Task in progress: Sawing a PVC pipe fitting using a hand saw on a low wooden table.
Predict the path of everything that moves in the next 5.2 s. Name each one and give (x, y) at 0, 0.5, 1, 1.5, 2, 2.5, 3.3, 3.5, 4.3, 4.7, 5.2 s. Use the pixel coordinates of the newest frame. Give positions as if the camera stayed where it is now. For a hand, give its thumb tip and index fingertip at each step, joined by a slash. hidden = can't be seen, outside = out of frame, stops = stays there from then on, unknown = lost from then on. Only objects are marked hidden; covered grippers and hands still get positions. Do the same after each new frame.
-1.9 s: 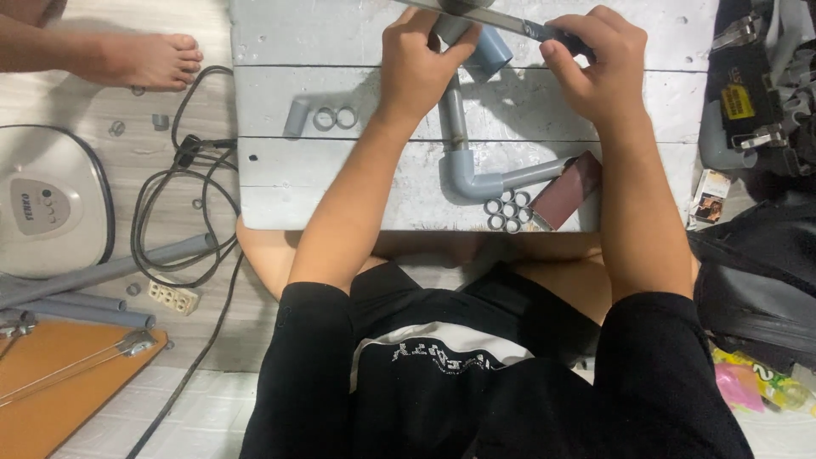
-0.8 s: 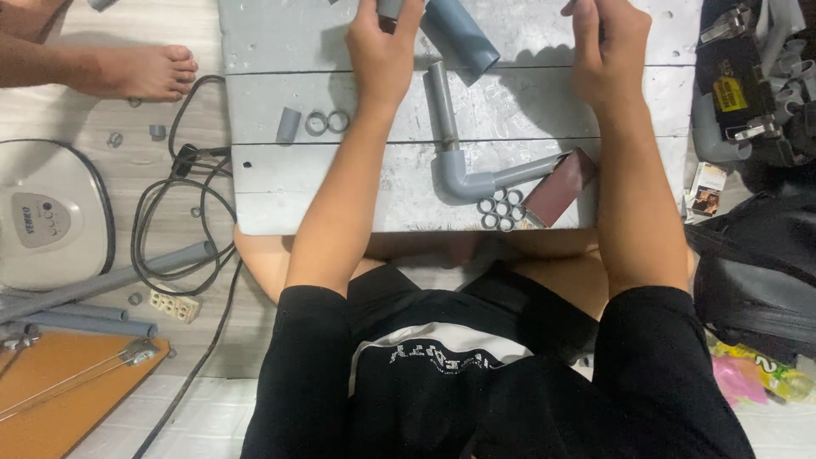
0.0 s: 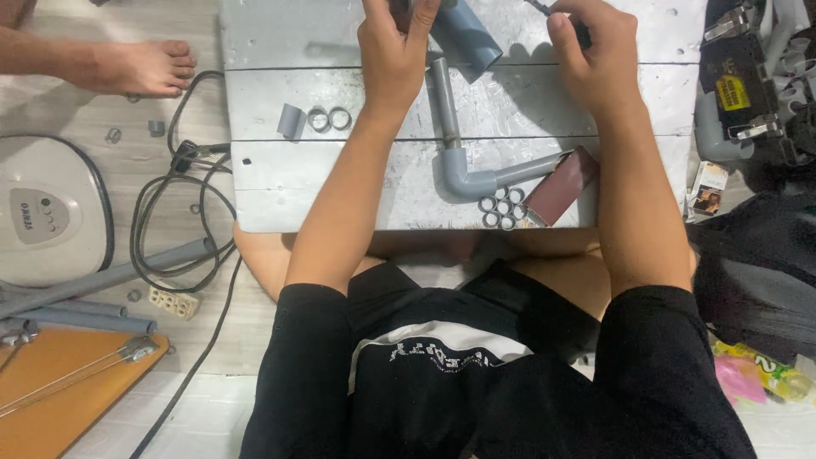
small hand saw with black handle: (543, 9) (530, 21) (527, 23) (528, 24) (524, 24) (524, 23) (523, 17) (511, 22) (511, 23) (577, 26) (506, 34)
left hand: (437, 2)/outside (450, 7)/outside (457, 15)/outside (453, 15)/outside (451, 15)/outside (447, 12)/outside (458, 18)/outside (460, 20)/outside (451, 17)/(424, 1) stops
right hand: (554, 21)/(552, 12) (541, 34)/(541, 26) (537, 36)/(541, 30) (538, 37)/(543, 29) (537, 39)/(540, 30) (533, 36)/(540, 30) (536, 43)/(531, 14) (526, 45)/(526, 24) (528, 44)/(523, 19) (556, 16)/(560, 6) (519, 54)/(529, 24)

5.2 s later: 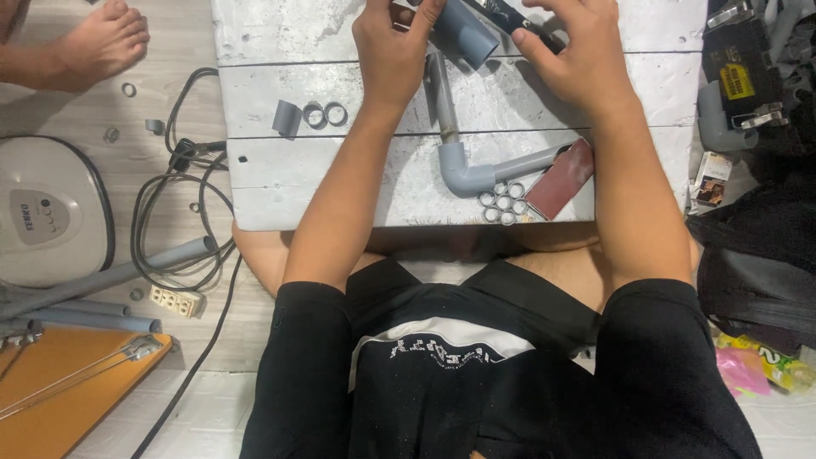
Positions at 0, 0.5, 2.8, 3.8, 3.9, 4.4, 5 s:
small hand saw with black handle: (507, 18) (495, 12) (540, 39) stops
gray PVC elbow with pipe: (469, 177) (469, 177) (469, 177) (474, 145) (476, 134) (582, 39) (573, 70)
narrow gray PVC pipe: (442, 96) (442, 96) (442, 96) (441, 67) (443, 62) (474, 23) (482, 99)
wide blue-gray PVC pipe: (467, 32) (467, 32) (469, 30) (493, 38) stops
left hand: (445, 0)/outside outside outside/(427, 1) outside/(423, 2) outside/(420, 3) (415, 1)/(416, 6) (446, 9)/(433, 10)
right hand: (521, 39)/(532, 7) (479, 70)/(504, 37) (501, 37)/(508, 16) (511, 158)/(504, 140) (513, 144)/(503, 127) outside/(581, 18) outside/(612, 14)

